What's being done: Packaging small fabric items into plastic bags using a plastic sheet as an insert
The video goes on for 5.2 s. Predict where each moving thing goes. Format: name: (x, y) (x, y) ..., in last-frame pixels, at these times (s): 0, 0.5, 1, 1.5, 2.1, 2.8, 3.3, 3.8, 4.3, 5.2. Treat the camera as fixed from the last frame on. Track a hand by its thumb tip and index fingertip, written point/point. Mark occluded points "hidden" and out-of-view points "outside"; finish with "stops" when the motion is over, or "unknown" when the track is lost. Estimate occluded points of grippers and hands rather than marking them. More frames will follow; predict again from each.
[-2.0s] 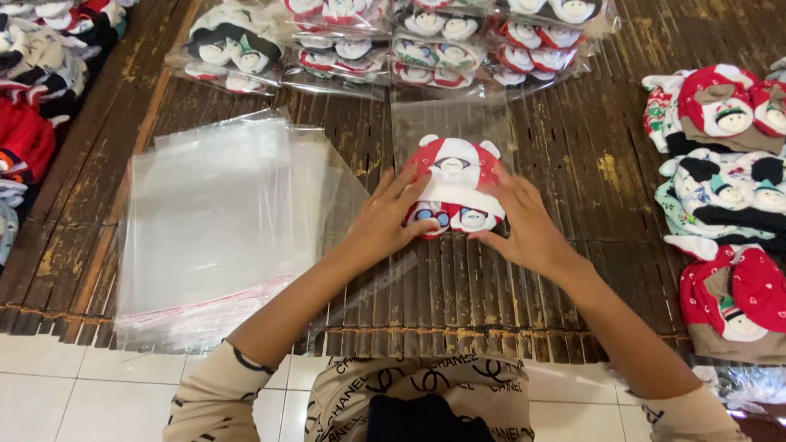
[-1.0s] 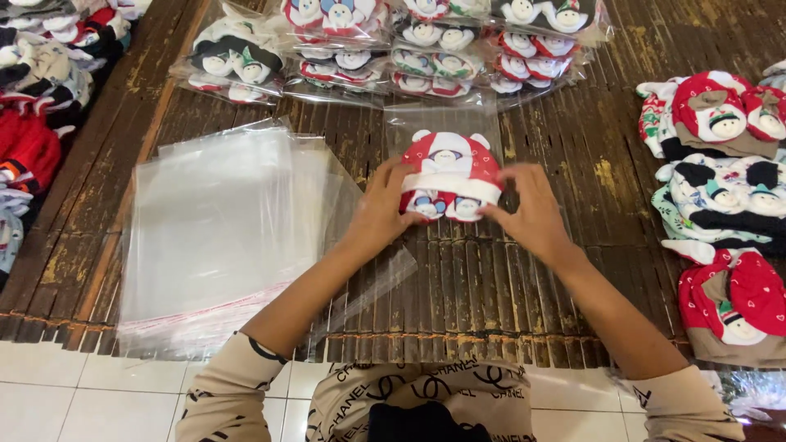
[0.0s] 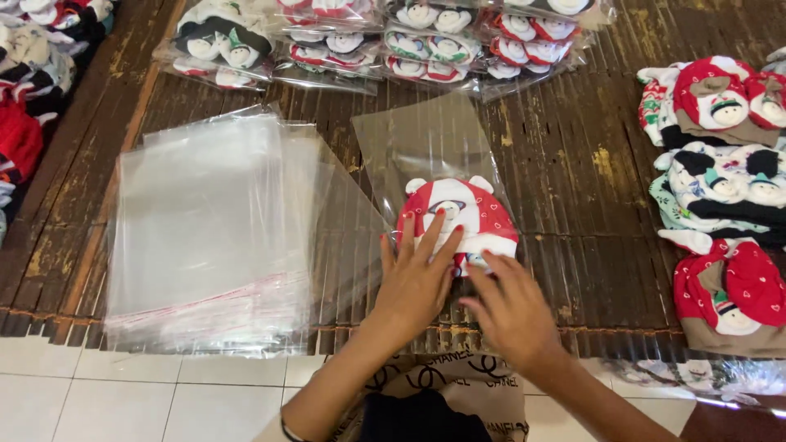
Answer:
red hat set with white brim: (456, 223) (448, 210) (443, 208) (438, 207) (461, 222) (467, 221) (476, 219) (487, 208) (476, 208) (449, 178)
clear plastic bag: (436, 178) (428, 170) (420, 172) (415, 169) (445, 182) (454, 181) (462, 187) (471, 186) (458, 187) (449, 182)
left hand: (453, 273)/(459, 229) (436, 253)/(457, 222) (426, 273)/(396, 207) (416, 264)/(402, 215) (417, 259)/(396, 224) (442, 251)/(412, 221) (453, 246)/(428, 229) (481, 266)/(450, 235) (483, 261)/(485, 213) (495, 215)/(508, 180)
right hand: (462, 302)/(472, 265) (453, 254)/(457, 235) (495, 250)/(472, 231) (476, 233)/(469, 180) (497, 249)/(503, 197) (513, 238)/(520, 203) (539, 218)/(520, 223) (509, 226)/(518, 206) (525, 255)/(520, 222) (505, 238)/(501, 204)

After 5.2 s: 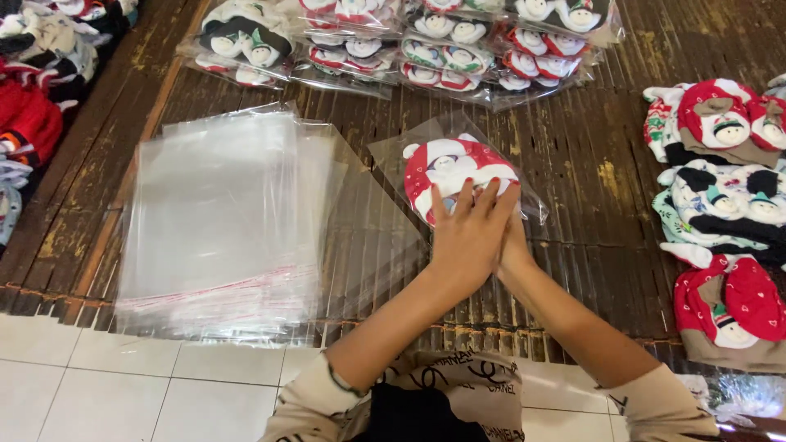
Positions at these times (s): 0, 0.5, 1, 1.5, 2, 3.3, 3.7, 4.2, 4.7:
red hat set with white brim: (457, 180) (442, 179) (450, 178) (438, 178) (451, 191) (474, 179) (455, 181) (450, 188) (449, 186)
clear plastic bag: (457, 184) (450, 182) (462, 193) (451, 194) (465, 212) (475, 172) (455, 186) (452, 195) (451, 195)
left hand: (500, 217)/(515, 183) (510, 223)/(520, 213) (495, 254)/(512, 216) (417, 254)/(435, 235) (403, 235)/(407, 238) (401, 147)/(429, 151) (380, 221)/(384, 221) (396, 180)/(400, 153) (455, 221)/(456, 189)
right hand: (507, 241)/(505, 209) (500, 237)/(498, 206) (504, 249)/(500, 218) (541, 206)/(527, 179) (533, 212)/(530, 209) (530, 146)/(528, 144) (484, 213)/(487, 209) (526, 177)/(528, 187) (495, 159)/(500, 156)

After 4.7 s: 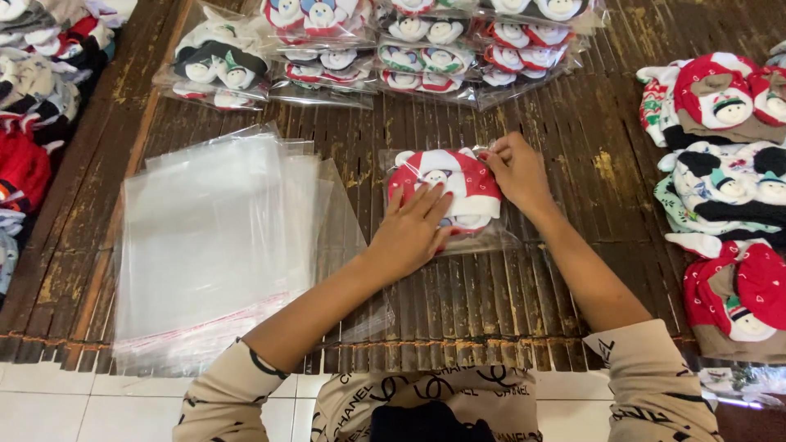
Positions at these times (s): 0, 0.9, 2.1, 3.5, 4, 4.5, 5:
red hat set with white brim: (443, 190) (443, 195) (459, 193) (467, 203) (465, 201) (468, 210) (458, 210)
clear plastic bag: (447, 199) (445, 202) (471, 218) (477, 231) (478, 231) (475, 235) (466, 238)
left hand: (452, 227)/(450, 194) (400, 220)/(382, 182) (463, 274)/(463, 272) (470, 182)/(481, 166) (460, 152)/(454, 153) (475, 148)/(467, 143) (405, 255)/(407, 263)
right hand: (489, 156)/(494, 153) (503, 254)/(517, 246) (500, 354)/(494, 350) (502, 256)/(493, 242) (495, 239)/(485, 205) (499, 258)/(495, 228) (593, 245)/(579, 256)

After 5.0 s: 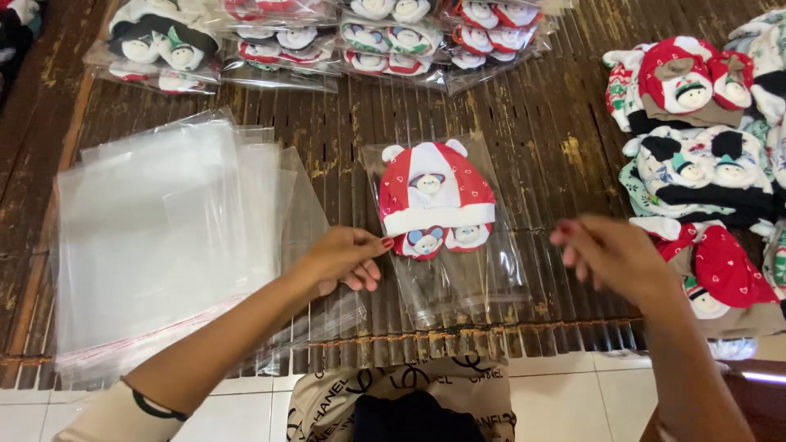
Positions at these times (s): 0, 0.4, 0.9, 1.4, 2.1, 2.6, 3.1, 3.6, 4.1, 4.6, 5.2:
red hat set with white brim: (436, 199) (435, 194) (450, 186) (451, 212) (448, 150) (263, 100) outside outside (156, 13) stops
clear plastic bag: (445, 227) (440, 222) (453, 195) (454, 213) (455, 153) (260, 103) outside outside (156, 17) stops
red hat with tan brim: (718, 280) (718, 280) (718, 280) (718, 280) (718, 280) (718, 280) (718, 280) (718, 280) (718, 280) (689, 274) (454, 237)
red snowman bootie: (732, 266) (732, 266) (732, 266) (732, 266) (732, 266) (732, 266) (732, 266) (732, 266) (732, 266) (703, 264) (449, 224)
left hand: (382, 246)/(385, 254) (397, 258)/(391, 255) (385, 232)/(383, 225) (392, 238)/(384, 233) (381, 189)/(374, 161) (210, 117)/(196, 98) outside outside (160, 0)/outside (344, 201)/(362, 173) (421, 215)/(419, 196)
right hand: (570, 233)/(557, 244) (507, 224)/(508, 228) (530, 206)/(528, 203) (527, 225)/(513, 236) (513, 179)/(515, 149) (336, 147)/(339, 105) (434, 212)/(421, 195) (453, 202)/(443, 195) (548, 206)/(548, 203) (647, 300)/(655, 257) (412, 281)/(419, 224)

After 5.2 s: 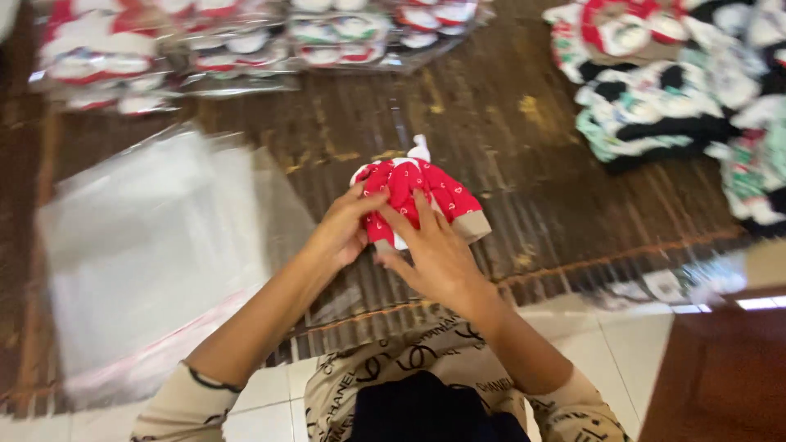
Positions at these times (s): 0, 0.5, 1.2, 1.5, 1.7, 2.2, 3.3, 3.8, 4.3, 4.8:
red hat with tan brim: (420, 206) (381, 210) (383, 209) (375, 211) (375, 211) (375, 211) (372, 197) stops
red snowman bootie: hidden (370, 225) (368, 219) (392, 179) (374, 207) (439, 203) (369, 229) (364, 248) stops
red snowman bootie: (409, 194) (387, 200) (453, 178) (444, 175) stops
left hand: (386, 192)/(384, 176) (361, 213)/(351, 164) (349, 207)/(353, 185) (363, 192)/(358, 186) (362, 201)/(362, 186) (374, 204)/(367, 193) (338, 212)/(338, 208) (344, 244)/(345, 239) (340, 235)/(344, 225) (342, 246)/(356, 229)
right hand: (387, 257)/(383, 200) (379, 233)/(383, 160) (469, 188)/(470, 164) (445, 212)/(438, 210) (431, 218)/(423, 213) (438, 212)/(441, 199) (377, 240)/(363, 228) (401, 253)/(379, 235) (380, 246)/(380, 234) (382, 257)/(375, 245)

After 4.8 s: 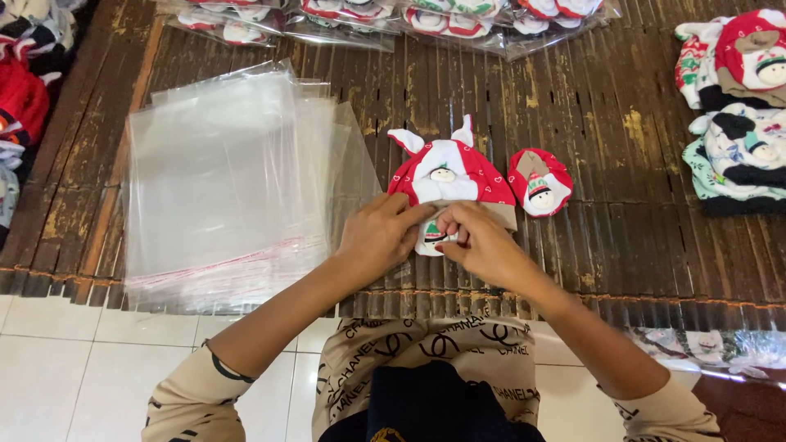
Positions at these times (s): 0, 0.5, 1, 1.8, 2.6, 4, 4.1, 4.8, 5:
red snowman bootie: (539, 182) (539, 182) (536, 185) (545, 187) (486, 228) (484, 230) (482, 232) hidden hidden
left hand: (411, 225)/(429, 211) (407, 249)/(416, 238) (453, 229)/(452, 222) (472, 214)/(477, 208) (482, 216)/(475, 213) (435, 226)/(457, 221) (415, 210)/(427, 206) (410, 225)/(416, 216) (404, 224)/(417, 216)
right hand: (446, 246)/(441, 232) (534, 215)/(521, 203) (532, 226)/(531, 182) (536, 213)/(579, 189) (480, 233)/(479, 224) (502, 221)/(508, 218) (501, 216)/(505, 213) (441, 235)/(440, 227) (444, 239)/(438, 236)

